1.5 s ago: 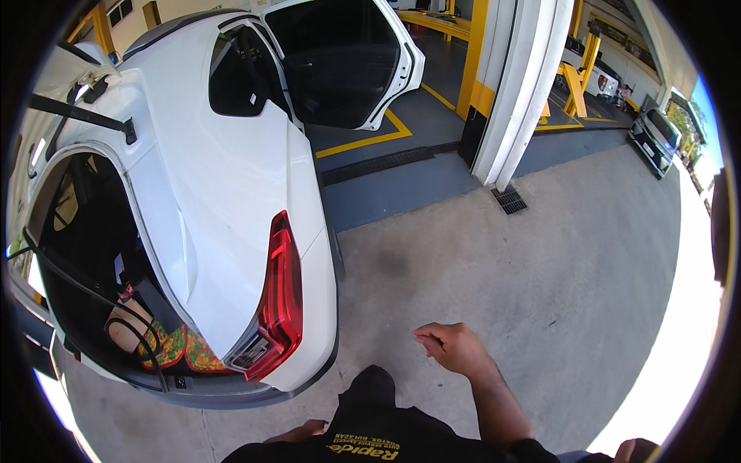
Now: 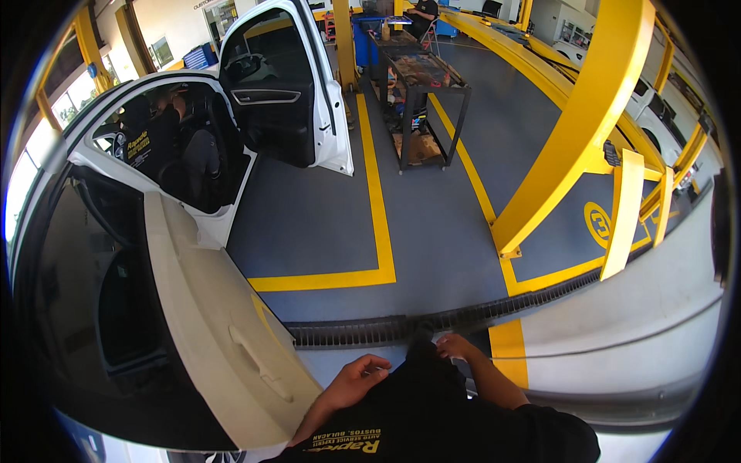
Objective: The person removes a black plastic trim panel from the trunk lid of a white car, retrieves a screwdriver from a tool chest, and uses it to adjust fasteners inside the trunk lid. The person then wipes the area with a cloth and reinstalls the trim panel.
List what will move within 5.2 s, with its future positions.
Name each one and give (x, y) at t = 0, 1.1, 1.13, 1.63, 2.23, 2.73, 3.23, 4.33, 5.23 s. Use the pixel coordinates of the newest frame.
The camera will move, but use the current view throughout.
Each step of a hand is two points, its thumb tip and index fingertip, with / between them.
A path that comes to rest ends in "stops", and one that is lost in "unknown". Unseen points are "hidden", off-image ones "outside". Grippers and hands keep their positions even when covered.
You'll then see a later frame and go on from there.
left hand: (384, 374)/(387, 365) (472, 11)/(471, 1) (473, 11)/(472, 1) (453, 36)/(448, 36) (447, 39)/(444, 41) (437, 68)/(437, 72) (399, 24)/(397, 25) (382, 35)/(379, 36) (390, 30)/(391, 31)
right hand: (437, 347)/(437, 347) (510, 163)/(511, 168) (511, 160)/(512, 165) (515, 106)/(514, 107) (478, 74)/(477, 75) (446, 47)/(446, 48) (412, 22)/(410, 22) stops

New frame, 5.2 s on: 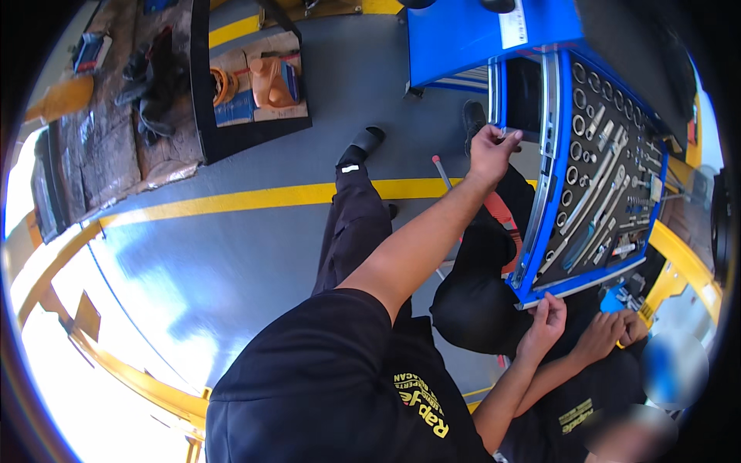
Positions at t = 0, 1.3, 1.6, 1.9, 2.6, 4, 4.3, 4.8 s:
screwdriver with black and blue handle: hidden hidden hidden hidden hidden (579, 182) (579, 182) (573, 209)
blue drawer of sockets and ratchets: (600, 179) (606, 183) (607, 188) (608, 201) (601, 204) (595, 162) stops
blue drawer of screwdrivers, hammer and pliers: (518, 98) (508, 146) (527, 159) (523, 165) (558, 226) stops
left hand: (520, 131)/(506, 136) (488, 226)/(449, 199) (483, 247)/(492, 210) (473, 246)/(489, 223) (602, 250)/(616, 252) (565, 193)/(601, 165) (563, 186)/(601, 163) (565, 182)/(604, 166)
right hand: (545, 301)/(546, 295) (548, 293)/(550, 285) (561, 296)/(563, 288) (561, 291)/(562, 286) (544, 246)/(548, 244) (552, 171)/(565, 169) (554, 175)/(561, 171) (575, 175)/(575, 177)

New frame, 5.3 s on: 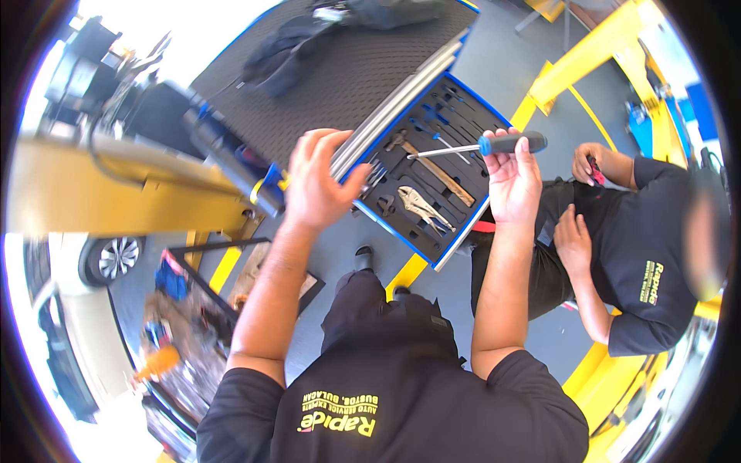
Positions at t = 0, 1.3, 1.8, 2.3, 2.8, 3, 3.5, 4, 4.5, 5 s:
screwdriver with black and blue handle: (486, 146) (252, 460) outside outside outside outside (141, 447) (114, 451) (100, 435) (95, 430)
left hand: (365, 167)/(351, 134) outside outside outside outside outside (140, 450)/(140, 450) (113, 452)/(111, 450) (101, 440)/(99, 436) (95, 430)/(93, 429)
right hand: (524, 142)/(511, 129) (291, 418)/(291, 412) (303, 411)/(305, 409) outside outside outside (139, 436)/(134, 432) (146, 415)/(148, 412) (133, 414)/(134, 412) (120, 409)/(120, 407)

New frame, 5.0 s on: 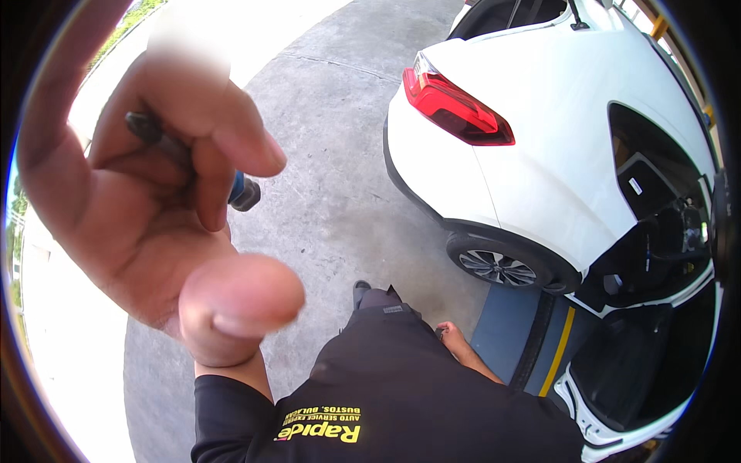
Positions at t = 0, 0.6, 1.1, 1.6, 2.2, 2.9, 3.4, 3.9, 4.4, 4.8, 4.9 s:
screwdriver with black and blue handle: (232, 185) (224, 139) (365, 11) (450, 32) (459, 33) (456, 42) (454, 49) (470, 43) (474, 34) (469, 36) (458, 34)
pink and light blue cloth: hidden (440, 114) (440, 114) (437, 121) (450, 55) (445, 37) (448, 48) (465, 48) stops
left hand: (246, 271)/(196, 67) (226, 117)/(221, 122) outside/(365, 3) (462, 33)/(456, 29) (486, 39)/(479, 36) (477, 42)/(471, 38) (471, 43)/(469, 57) (466, 39)/(467, 47) (465, 33)/(470, 35) (459, 33)/(465, 36) (452, 32)/(458, 35)
right hand: (439, 334)/(441, 327) (299, 92)/(299, 91) (427, 104)/(435, 103) (433, 123)/(437, 122) (455, 51)/(464, 59) (439, 33)/(443, 41) (461, 48)/(457, 52) (469, 45)/(468, 50) stops

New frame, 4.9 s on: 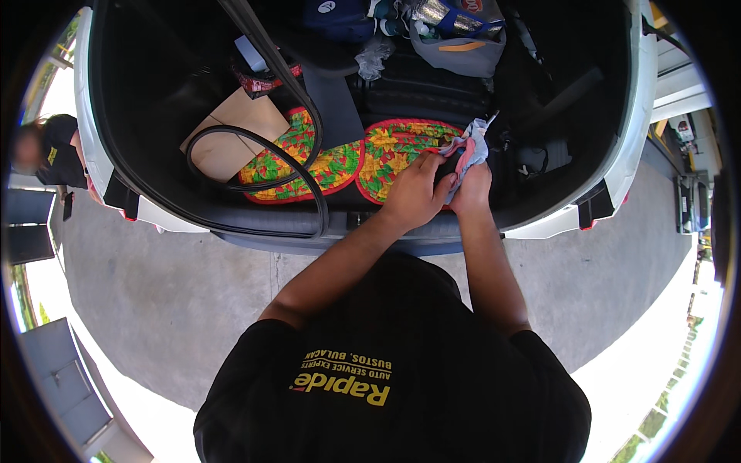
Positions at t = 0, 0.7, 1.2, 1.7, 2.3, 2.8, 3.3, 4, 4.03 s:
screwdriver with black and blue handle: (452, 160) (460, 138) (447, 188) (345, 283) (387, 323) (484, 193) (498, 182) (525, 51) (525, 50)
pink and light blue cloth: (467, 154) (510, 153) (450, 186) (350, 282) (405, 321) (501, 200) (502, 154) (510, 51) (511, 56)
left hand: (450, 177)/(442, 162) (452, 166)/(446, 158) (444, 181)/(459, 187) (359, 285)/(357, 290) (404, 340)/(396, 336) (494, 215)/(479, 204) (497, 157)/(484, 159) (514, 48)/(507, 42) (518, 49)/(511, 43)
right hand: (473, 134)/(454, 132) (530, 145)/(505, 122) (447, 188)/(453, 178) (459, 277)/(463, 287) (478, 287)/(477, 292) (496, 210)/(481, 210) (512, 169)/(506, 166) (533, 53)/(528, 49) (534, 51)/(529, 46)

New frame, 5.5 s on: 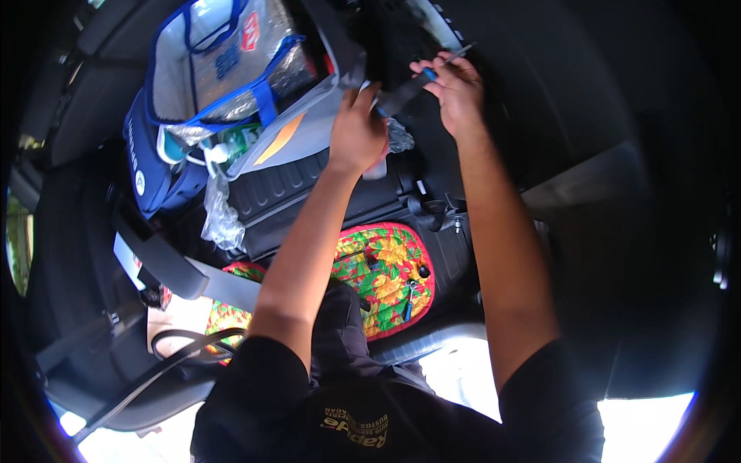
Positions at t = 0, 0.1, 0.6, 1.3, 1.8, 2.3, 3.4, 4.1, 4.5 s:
screwdriver with black and blue handle: (421, 79) (423, 79) (414, 66) (412, 67) (410, 66) (413, 66) (410, 63) (408, 64) (417, 66)
pink and light blue cloth: (376, 156) (391, 154) (387, 118) (388, 111) (386, 111) (385, 111) (384, 112) (383, 109) (388, 116)
left hand: (379, 111)/(381, 86) (393, 123)/(388, 100) (383, 80)/(378, 66) (385, 77)/(380, 66) (384, 75)/(379, 64) (385, 75)/(378, 64) (385, 55)/(379, 64) (389, 61)/(376, 64) (388, 62)/(382, 72)
right hand: (436, 58)/(439, 55) (434, 57)/(436, 55) (433, 49)/(423, 47) (416, 75)/(426, 55) (414, 73)/(427, 56) (415, 74)/(427, 57) (414, 73)/(424, 51) (411, 74)/(417, 53) (425, 80)/(430, 58)

